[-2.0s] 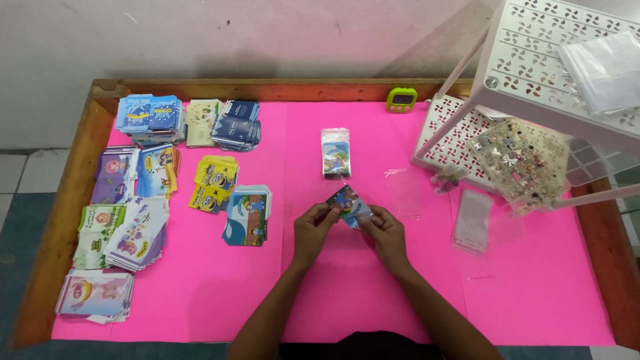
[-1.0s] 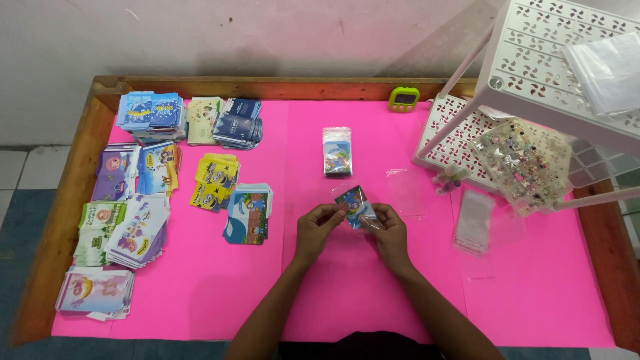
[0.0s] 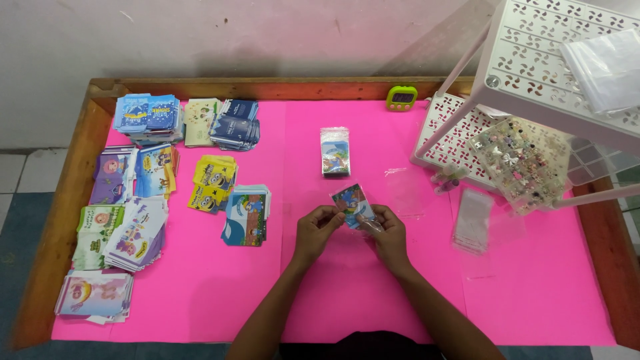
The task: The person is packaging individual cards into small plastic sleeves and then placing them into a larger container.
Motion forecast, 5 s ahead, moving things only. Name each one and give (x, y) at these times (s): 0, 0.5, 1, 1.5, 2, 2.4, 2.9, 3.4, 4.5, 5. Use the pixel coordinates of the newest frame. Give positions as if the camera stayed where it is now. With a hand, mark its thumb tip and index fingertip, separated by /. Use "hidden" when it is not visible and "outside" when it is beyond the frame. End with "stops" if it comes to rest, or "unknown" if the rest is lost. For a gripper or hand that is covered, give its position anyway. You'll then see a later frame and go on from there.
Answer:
blue cartoon card in clear sleeve: (353, 205) (352, 203) (355, 205) (352, 206) (343, 219) (344, 204) (350, 205) (348, 206) (348, 205) (355, 204)
left hand: (344, 214)/(342, 214) (344, 214)/(342, 214) (347, 215)/(343, 216) (349, 218)/(344, 218) (330, 210)/(332, 206) (331, 214)/(326, 208) (339, 210)/(338, 207) (337, 208)/(336, 205) (339, 210)/(335, 197) (350, 219)/(342, 200)
right hand: (358, 220)/(364, 208) (359, 220)/(366, 209) (362, 219)/(367, 212) (361, 218)/(366, 214) (356, 223)/(357, 215) (377, 207)/(361, 209) (357, 219)/(358, 216) (358, 216)/(358, 215) (356, 220)/(356, 213) (351, 223)/(356, 207)

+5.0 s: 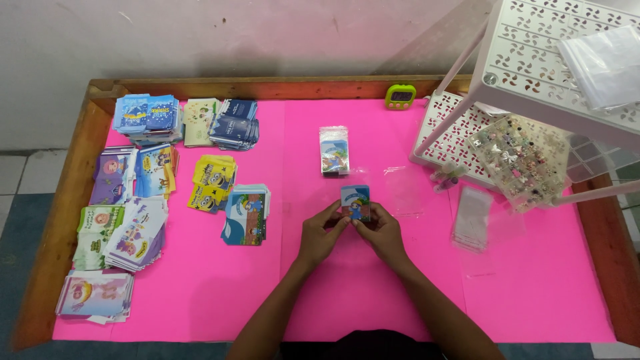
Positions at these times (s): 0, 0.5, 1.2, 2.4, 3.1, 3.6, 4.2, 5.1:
blue cartoon card in clear sleeve: (355, 203) (353, 200) (350, 198) (333, 156) stops
left hand: (350, 219)/(342, 200) (344, 217)/(338, 197) (341, 213)/(338, 207) (335, 216)/(334, 210) (333, 214)/(332, 208) (332, 214)/(332, 208) (272, 207)/(253, 205) (264, 202)/(256, 212)
right hand: (351, 222)/(356, 206) (360, 222)/(364, 203) (358, 217)/(360, 210) (343, 170)/(348, 164) (334, 178)/(336, 165) (332, 182)/(340, 170) (342, 227)/(346, 215) (344, 225)/(348, 214)

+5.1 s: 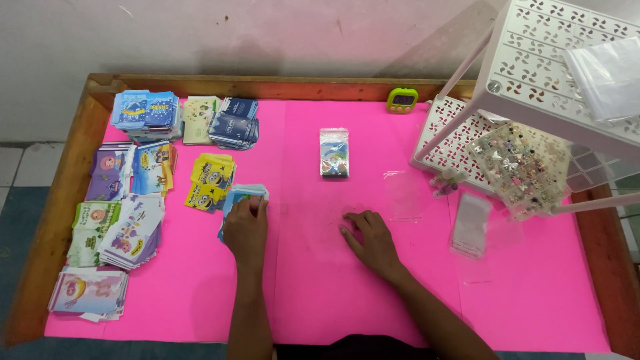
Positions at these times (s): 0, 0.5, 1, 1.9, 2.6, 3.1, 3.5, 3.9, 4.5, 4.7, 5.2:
unfolded blue cartoon card with white back: (245, 210) (267, 190) (334, 236) stops
small purple glue applicator: (445, 189) (445, 189) (445, 189) (380, 209) (365, 224) (361, 237) (350, 215) (350, 214) (362, 225) (358, 244) (357, 243)
left hand: (262, 202)/(254, 212) (262, 195)/(258, 201) (332, 216)/(330, 200) (343, 234)/(351, 221) (342, 234)/(343, 223) (341, 235)/(341, 228) (341, 234)/(341, 232) (340, 236)/(340, 233) (342, 237)/(340, 231) (342, 237)/(341, 231) (339, 233)/(340, 231)
right hand: (343, 229)/(346, 218) (344, 228)/(346, 219) (442, 192)/(472, 198) (374, 215)/(384, 206) (365, 230)/(365, 221) (361, 244)/(360, 235) (354, 218)/(348, 213) (355, 218)/(349, 213) (365, 232)/(362, 224) (358, 251)/(355, 245) (358, 251)/(357, 246)

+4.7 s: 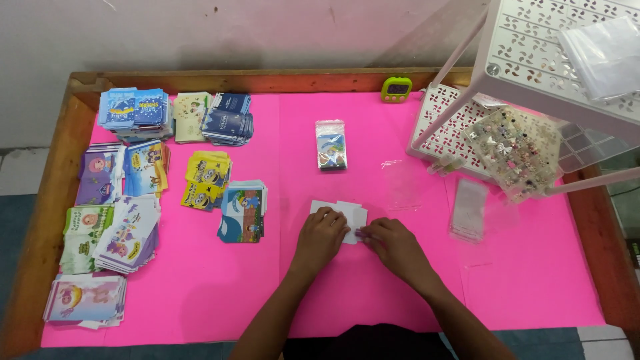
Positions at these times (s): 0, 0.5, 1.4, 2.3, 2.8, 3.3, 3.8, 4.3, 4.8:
small purple glue applicator: (362, 233) (362, 233) (359, 207) (366, 221) (360, 211) (352, 207) (365, 222) (363, 237) (344, 205)
right hand: (364, 239)/(360, 234) (364, 240)/(362, 235) (362, 211)/(359, 207) (370, 228)/(367, 223) (364, 217)/(361, 211) (357, 210)/(352, 206) (370, 229)/(366, 223) (368, 242)/(362, 236) (351, 210)/(346, 205)

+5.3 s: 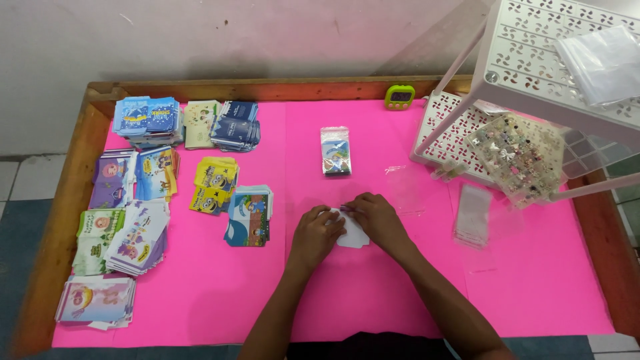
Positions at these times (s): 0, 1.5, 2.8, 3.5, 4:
small purple glue applicator: (346, 209) (360, 211) (366, 239) (357, 211) (346, 205)
left hand: (343, 229)/(344, 224) (343, 230)/(341, 222) (343, 225)/(340, 218) (328, 213)/(326, 206) (348, 222)/(340, 220)
right hand: (351, 213)/(347, 208) (365, 215)/(362, 211) (371, 244)/(366, 239) (361, 219)/(358, 211) (352, 211)/(348, 206)

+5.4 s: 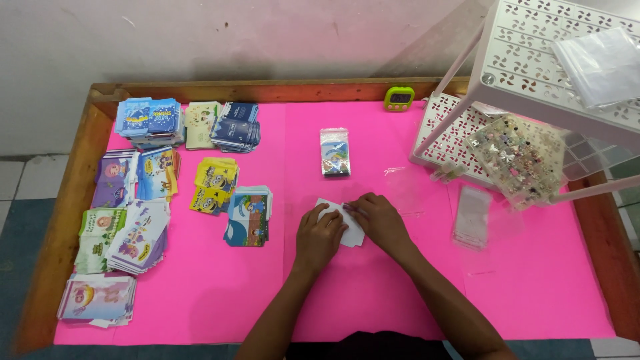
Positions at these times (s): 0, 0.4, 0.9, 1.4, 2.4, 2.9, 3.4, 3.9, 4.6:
small purple glue applicator: (348, 207) (349, 208) (362, 237) (364, 236) (359, 215) (397, 214) (447, 192) stops
left hand: (347, 224)/(341, 218) (347, 224)/(342, 219) (346, 225)/(341, 218) (346, 225)/(340, 218) (345, 225)/(341, 218) (346, 228)/(349, 218) (353, 234)/(358, 222) (363, 267)/(362, 223) (339, 247)/(349, 226)
right hand: (352, 213)/(350, 207) (357, 216)/(351, 210) (365, 246)/(361, 238) (366, 242)/(363, 235) (362, 223)/(359, 214) (399, 224)/(398, 210) (441, 193)/(457, 187) (431, 220)/(450, 210) (366, 240)/(365, 234)

